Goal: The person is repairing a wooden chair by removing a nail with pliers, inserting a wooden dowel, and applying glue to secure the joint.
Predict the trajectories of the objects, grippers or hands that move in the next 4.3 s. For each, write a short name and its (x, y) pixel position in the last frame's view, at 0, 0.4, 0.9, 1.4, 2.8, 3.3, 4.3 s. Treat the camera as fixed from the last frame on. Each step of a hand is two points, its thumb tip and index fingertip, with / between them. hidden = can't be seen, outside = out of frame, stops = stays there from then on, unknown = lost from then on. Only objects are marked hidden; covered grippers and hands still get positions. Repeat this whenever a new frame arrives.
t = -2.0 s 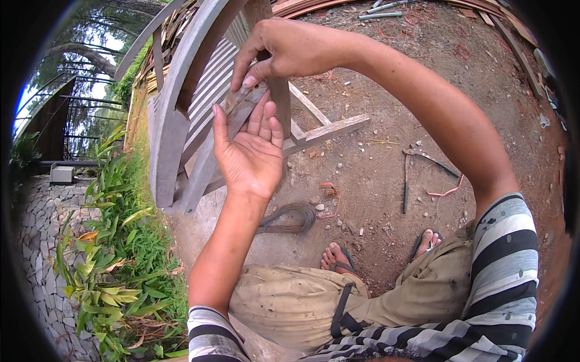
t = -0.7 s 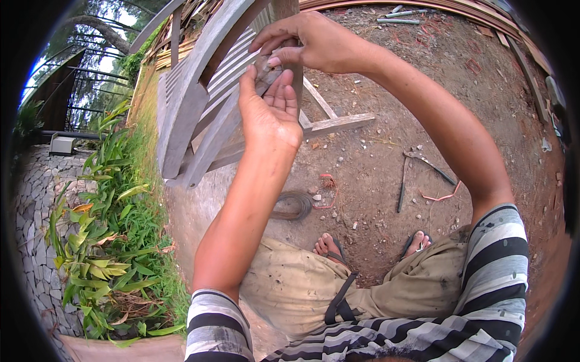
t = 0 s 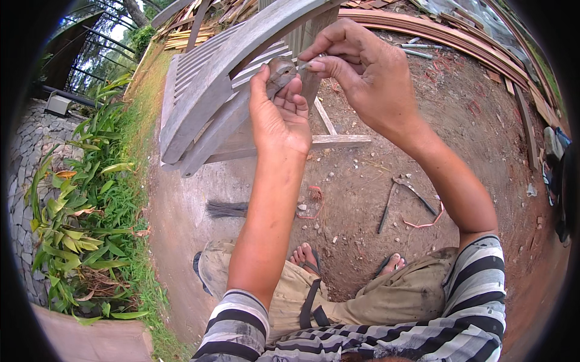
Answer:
curved wooden armrest support: (228, 120) (212, 117) (199, 116) (188, 117) (199, 120) (204, 120) (229, 122)
wide gray wooden armrest: (237, 50) (228, 46) (203, 45) (189, 35) (231, 67) stops
metal bolt: (302, 67) hidden hidden hidden (230, 50) (245, 55) (296, 78)
left hand: (262, 64)/(272, 72) (232, 56)/(253, 63) (211, 51)/(235, 53) (193, 56)/(218, 43) (209, 58)/(246, 58) (226, 56)/(251, 54) (271, 72)/(286, 69)
right hand: (319, 56)/(318, 43) (304, 20)/(296, 0) (279, 3)/outside outside (242, 62)/(243, 53) (260, 64)/(264, 60) (302, 86)/(311, 85)

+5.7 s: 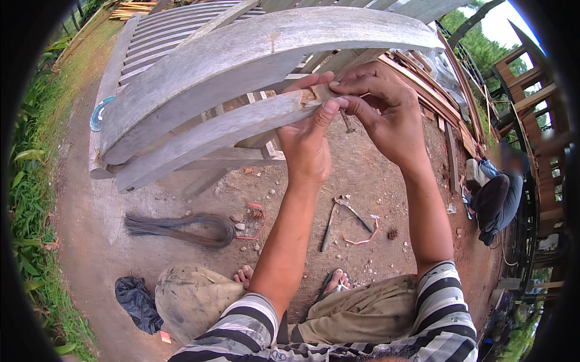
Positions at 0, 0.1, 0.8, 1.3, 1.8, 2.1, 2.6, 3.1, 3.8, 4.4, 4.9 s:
curved wooden armrest support: (227, 129) (227, 128) (238, 123) (233, 125) (237, 124) (236, 124) (233, 123) stops
metal bolt: (346, 121) (347, 122) (344, 114) (345, 107) stops
left hand: (335, 102)/(313, 76) (337, 102)/(315, 77) (330, 97)/(312, 77) (330, 98)/(313, 78) (325, 94)/(316, 75) (329, 94)/(313, 75) (323, 93)/(311, 72) (322, 92)/(312, 73) (329, 94)/(314, 75) (326, 94)/(314, 73) (323, 93)/(313, 73)
right hand: (341, 98)/(339, 87) (343, 100)/(342, 86) (343, 137)/(358, 141) (354, 114)/(359, 132) (343, 105)/(347, 141) (347, 112)/(356, 125) (344, 112)/(355, 121) (343, 112)/(349, 127) (342, 117)/(358, 124) (342, 114)/(358, 120) (342, 107)/(350, 125)

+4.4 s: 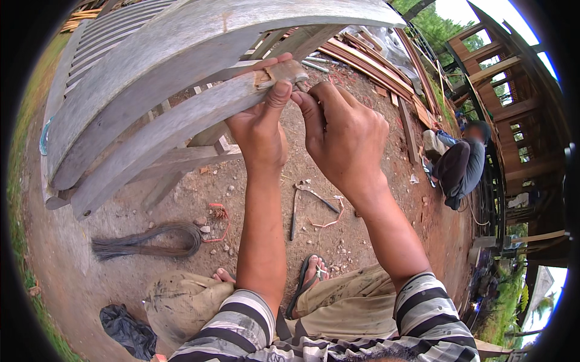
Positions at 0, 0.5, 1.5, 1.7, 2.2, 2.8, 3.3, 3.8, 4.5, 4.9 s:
curved wooden armrest support: (181, 122) (181, 122) (180, 120) (180, 121) (182, 123) (181, 121) (180, 113) (193, 95) (188, 102) (184, 111)
wide gray wooden armrest: (195, 32) (195, 32) (195, 32) (195, 32) (195, 32) (195, 32) (188, 31) (196, 13) (229, 10) (229, 10)
metal bolt: (302, 88) (301, 86) (302, 85) (300, 86) (298, 88) (296, 85) (310, 60) (310, 60) (310, 60) (309, 69)
left hand: (283, 78)/(268, 57) (279, 76)/(267, 57) (281, 78)/(270, 61) (283, 79)/(269, 60) (280, 81)/(266, 63) (280, 80)/(264, 61) (275, 64)/(261, 42) (274, 53)/(248, 28) (277, 56)/(248, 33) (283, 63)/(250, 35)
right hand: (300, 97)/(317, 102) (301, 90)/(309, 108) (307, 81)/(299, 114) (302, 91)/(311, 102) (297, 90)/(303, 100) (297, 91)/(306, 97) (337, 4)/outside (304, 4)/outside (350, 51)/(354, 25) (313, 70)/(299, 43)

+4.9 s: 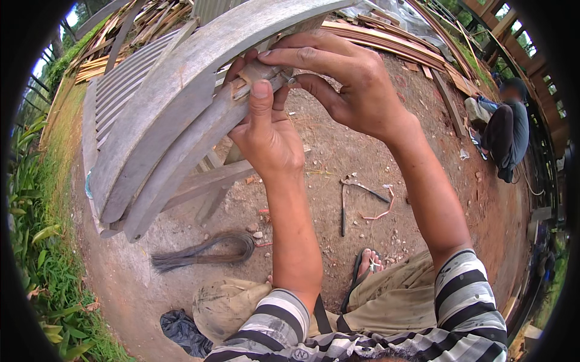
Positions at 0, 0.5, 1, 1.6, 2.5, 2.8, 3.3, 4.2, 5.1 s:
curved wooden armrest support: (192, 148) (197, 152) (200, 151) (190, 177) (193, 182) (199, 171) (190, 169) (200, 176) (198, 170)
metal bolt: (288, 79) (289, 92) (294, 97) (277, 144) (285, 131) hidden hidden hidden hidden
left hand: (262, 81)/(232, 62) (270, 88)/(247, 70) (270, 98)/(251, 79) (259, 135)/(254, 135) (263, 126)/(257, 128) (265, 107)/(267, 113) (263, 96)/(270, 109) (251, 114)/(266, 117) (295, 133)/(271, 114)
right hand: (299, 75)/(269, 58) (296, 84)/(272, 67) (297, 92)/(279, 80) (280, 141)/(272, 128) (290, 126)/(274, 114) (297, 107)/(274, 95) (333, 114)/(322, 97) (307, 96)/(291, 91) (302, 102)/(283, 96)

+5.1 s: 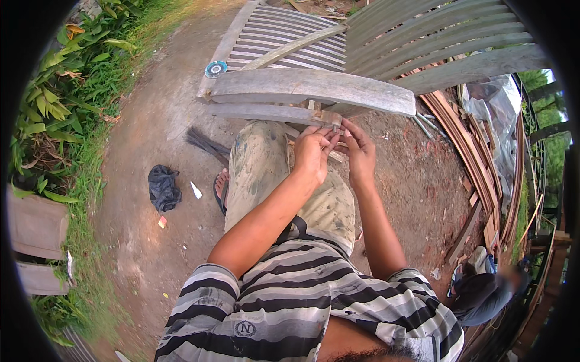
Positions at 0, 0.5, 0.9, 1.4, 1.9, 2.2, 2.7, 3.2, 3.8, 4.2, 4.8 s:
small white glue bottle: (197, 192) (197, 192) (197, 192) (197, 192) (196, 192) (192, 191) (193, 180) (282, 169) (333, 195) (333, 208) (330, 207)
white pointed glue cap: (192, 185) (192, 185) (192, 185) (192, 185) (193, 188) (189, 188) (183, 176) (262, 160) (318, 180) (318, 195) (313, 196)
left hand: (327, 142)/(329, 123) (327, 145)/(327, 126) (328, 147)/(327, 128) (276, 141)/(283, 133) (201, 191)/(194, 190) (199, 190)/(193, 191) (192, 178)/(188, 179) (276, 169)/(269, 156) (322, 186)/(322, 173) (325, 210)/(326, 199) (324, 208)/(318, 204)
right hand: (347, 131)/(343, 120) (338, 125)/(343, 110) (329, 128)/(333, 112) (352, 120)/(356, 109) (389, 170)/(389, 168) (382, 190)/(384, 187) (361, 187)/(364, 180) (296, 184)/(299, 162) (322, 196)/(310, 189) (322, 211)/(302, 210) (326, 209)/(305, 211)

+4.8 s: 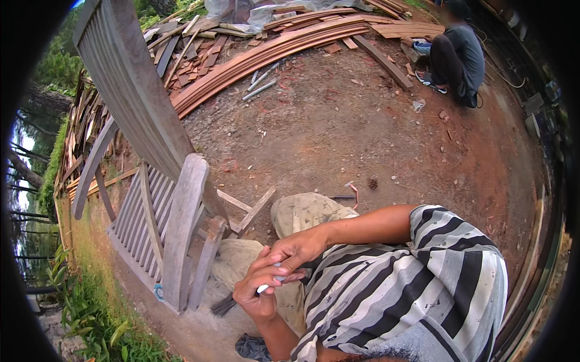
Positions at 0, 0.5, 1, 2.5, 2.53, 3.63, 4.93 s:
small white glue bottle: (278, 274) (256, 250) (240, 254) (276, 241) (278, 240) (271, 261) (207, 224)
white pointed glue cap: (263, 288) (236, 257) (212, 269) hidden hidden hidden (252, 336)
left hand: (273, 287)/(276, 278) (242, 256)/(247, 245) (215, 272)/(221, 254) (273, 320)/(269, 321) (277, 320)/(273, 321) (217, 316)/(217, 311) (245, 226)/(242, 221)
right hand: (281, 275)/(284, 284) (259, 255)/(249, 253) (244, 259)/(241, 257) (260, 230)/(283, 257) (262, 228)/(285, 255) (249, 259)/(278, 265) (204, 224)/(209, 213)

